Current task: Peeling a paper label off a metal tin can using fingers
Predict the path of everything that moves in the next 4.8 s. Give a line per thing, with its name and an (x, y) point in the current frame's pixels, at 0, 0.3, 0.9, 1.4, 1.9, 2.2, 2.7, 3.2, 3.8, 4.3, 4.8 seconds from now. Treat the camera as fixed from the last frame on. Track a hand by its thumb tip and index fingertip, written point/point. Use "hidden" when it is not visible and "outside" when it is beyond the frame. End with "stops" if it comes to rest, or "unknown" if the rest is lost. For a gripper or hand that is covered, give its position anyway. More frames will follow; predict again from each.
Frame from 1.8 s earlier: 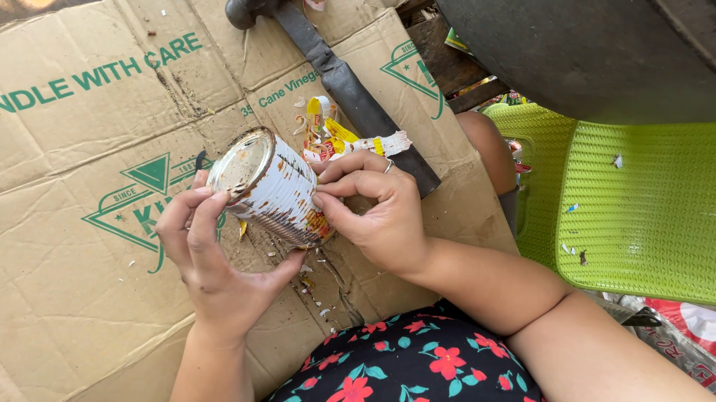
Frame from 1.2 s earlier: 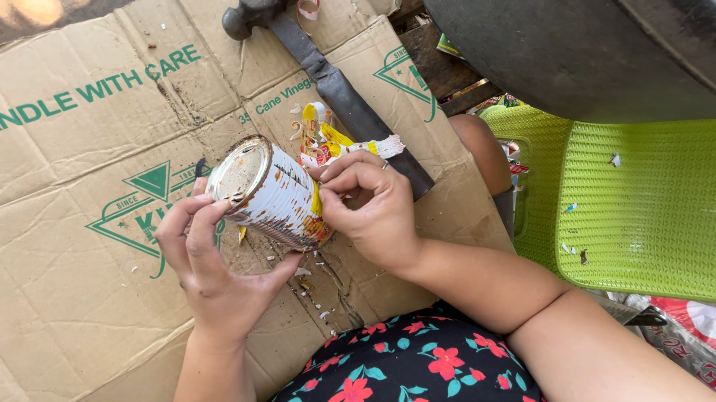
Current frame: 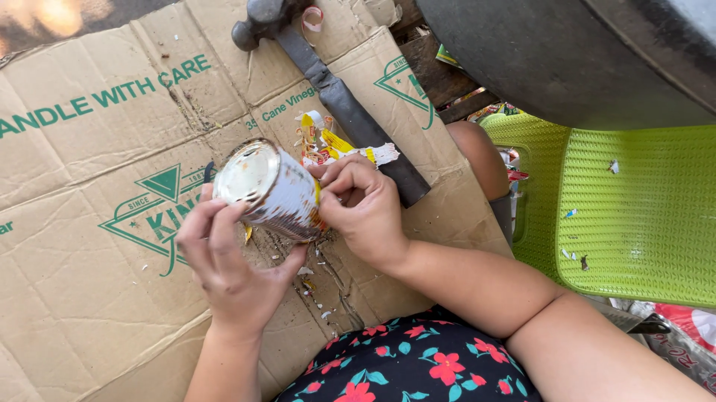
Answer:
metal tin can with torn label: (268, 191) (261, 192) (261, 189) (261, 188) (255, 188) (253, 188) (258, 189) (254, 190) stops
left hand: (296, 236)/(237, 202) (288, 241)/(217, 204) (288, 233)/(230, 204) (289, 234)/(231, 200) (285, 236)/(208, 193) (285, 238)/(219, 196) (287, 230)/(246, 206) (285, 235)/(233, 204) (280, 236)/(224, 202) (280, 233)/(218, 196) (283, 239)/(212, 194)
right hand: (322, 198)/(334, 203) (320, 200)/(320, 192) (311, 198)/(320, 200) (312, 197)/(318, 200) (325, 190)/(315, 192) (312, 200)/(304, 190) (314, 200)/(314, 196) (313, 197)/(309, 193) (303, 201)/(301, 193) (300, 197)/(300, 193) (304, 196)/(298, 188)

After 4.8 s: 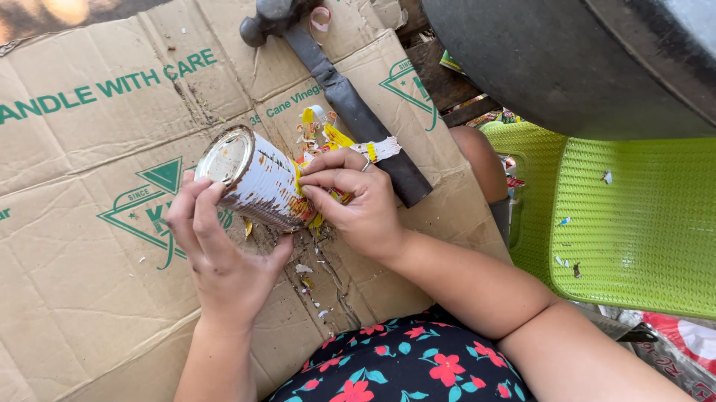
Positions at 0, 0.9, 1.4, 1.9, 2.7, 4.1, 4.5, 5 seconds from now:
metal tin can with torn label: (257, 180) (257, 182) (258, 183) (264, 186) (264, 191) (246, 196) (240, 200) (219, 223)
long strip of paper label: hidden hidden hidden hidden (306, 184) (302, 190) (304, 182) (332, 154)
left hand: (284, 234)/(218, 185) (284, 226)/(244, 199) (287, 234)/(233, 195) (286, 244)/(214, 183) (305, 234)/(241, 193) (261, 261)/(192, 178) (249, 264)/(175, 178) (251, 282)/(140, 200)
right hand: (308, 192)/(303, 183) (309, 195)/(311, 189) (313, 197)/(314, 192) (326, 192)/(321, 191) (310, 209)/(313, 204) (329, 188)/(330, 185) (344, 173)/(342, 168) (390, 136)/(394, 123)

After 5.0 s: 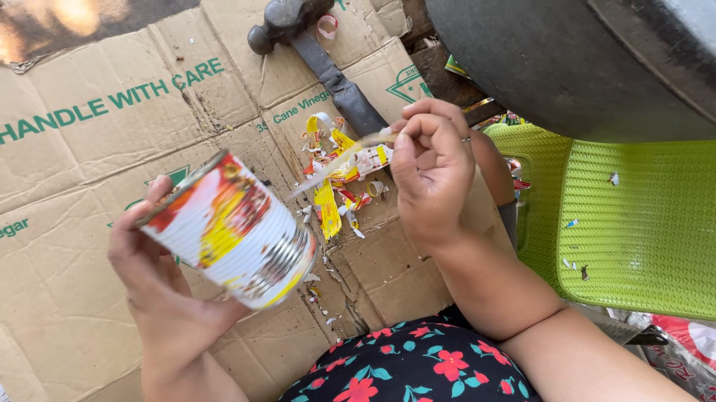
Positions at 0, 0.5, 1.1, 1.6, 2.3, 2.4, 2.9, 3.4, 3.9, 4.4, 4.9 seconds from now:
metal tin can with torn label: (229, 231) (223, 215) (251, 204) (266, 211) (272, 235) (274, 241) (268, 234) (268, 230) stops
long strip of paper label: (340, 161) (348, 119) hidden hidden hidden hidden hidden hidden hidden hidden hidden
left hand: (260, 289)/(152, 210) (248, 274)/(135, 202) (280, 257)/(206, 204) (292, 261)/(197, 203) (294, 283)/(214, 199) (296, 288)/(217, 199) (292, 282)/(207, 187) (293, 276)/(212, 173) stops
right hand: (397, 143)/(402, 130) (374, 155)/(375, 148) (345, 199)/(349, 211) (332, 210)/(331, 198) (306, 237)/(301, 227) (305, 242)/(298, 231) (300, 257)/(294, 245) (295, 251)/(295, 242) (298, 243)/(299, 238) stops

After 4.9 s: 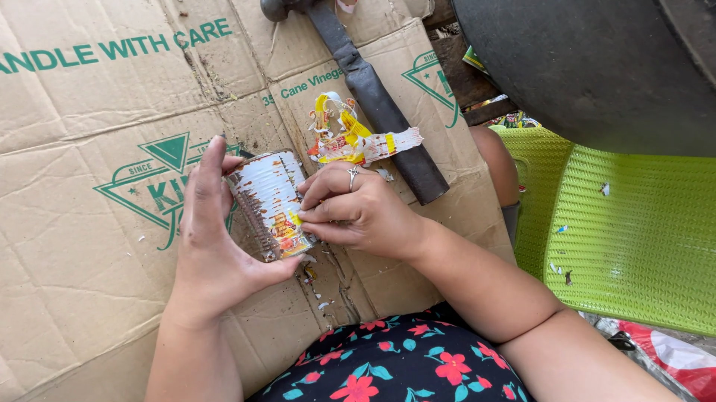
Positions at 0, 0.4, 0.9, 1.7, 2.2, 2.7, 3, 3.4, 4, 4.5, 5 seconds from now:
metal tin can with torn label: (274, 207) (276, 204) (271, 205) (267, 198) (269, 200) (274, 201) (276, 198) (273, 207) (272, 208) (297, 229) (303, 224)
left hand: (296, 259)/(218, 143) (298, 256)/(220, 143) (294, 261)/(209, 144) (303, 250)/(196, 164) (290, 256)/(212, 160) (282, 259)/(219, 161) (289, 263)/(207, 160) (296, 259)/(220, 171) (288, 277)/(195, 166) (300, 320)/(229, 167) (299, 285)/(252, 178)
right hand: (306, 228)/(305, 222) (306, 227)/(309, 222) (318, 219)/(300, 212) (313, 223)/(313, 215) (330, 201)/(321, 200) (356, 180)/(366, 192) (338, 198)/(332, 176) (311, 227)/(305, 217) (326, 290)/(322, 139) (326, 276)/(338, 155) (313, 273)/(309, 189)

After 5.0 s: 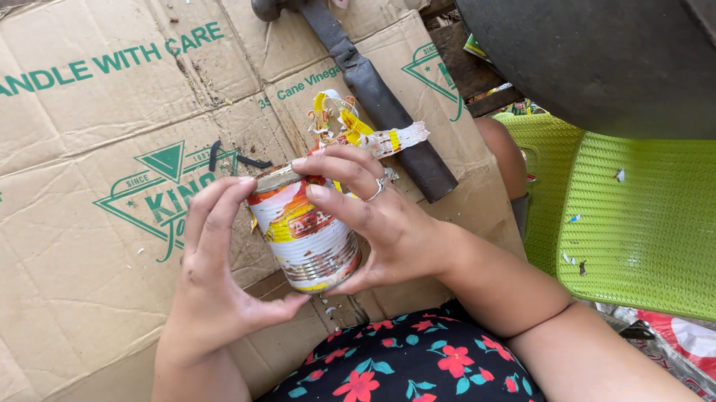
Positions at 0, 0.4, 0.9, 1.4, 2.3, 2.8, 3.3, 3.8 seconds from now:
metal tin can with torn label: (304, 229) (297, 242) (309, 228) (297, 241) (238, 193) (232, 207) (242, 217) (227, 197)
left hand: (304, 291)/(249, 184) (289, 313)/(226, 183) (316, 299)/(251, 179) (284, 311)/(228, 182) (268, 267)/(141, 175) (274, 223)/(143, 271) (292, 218)/(187, 275) (279, 213)/(166, 260)
right hand: (318, 278)/(307, 193) (340, 299)/(338, 162) (326, 282)/(317, 185) (342, 296)/(347, 157) (360, 251)/(349, 196) (350, 221)/(337, 200) (347, 208)/(343, 198) (340, 230)/(336, 220)

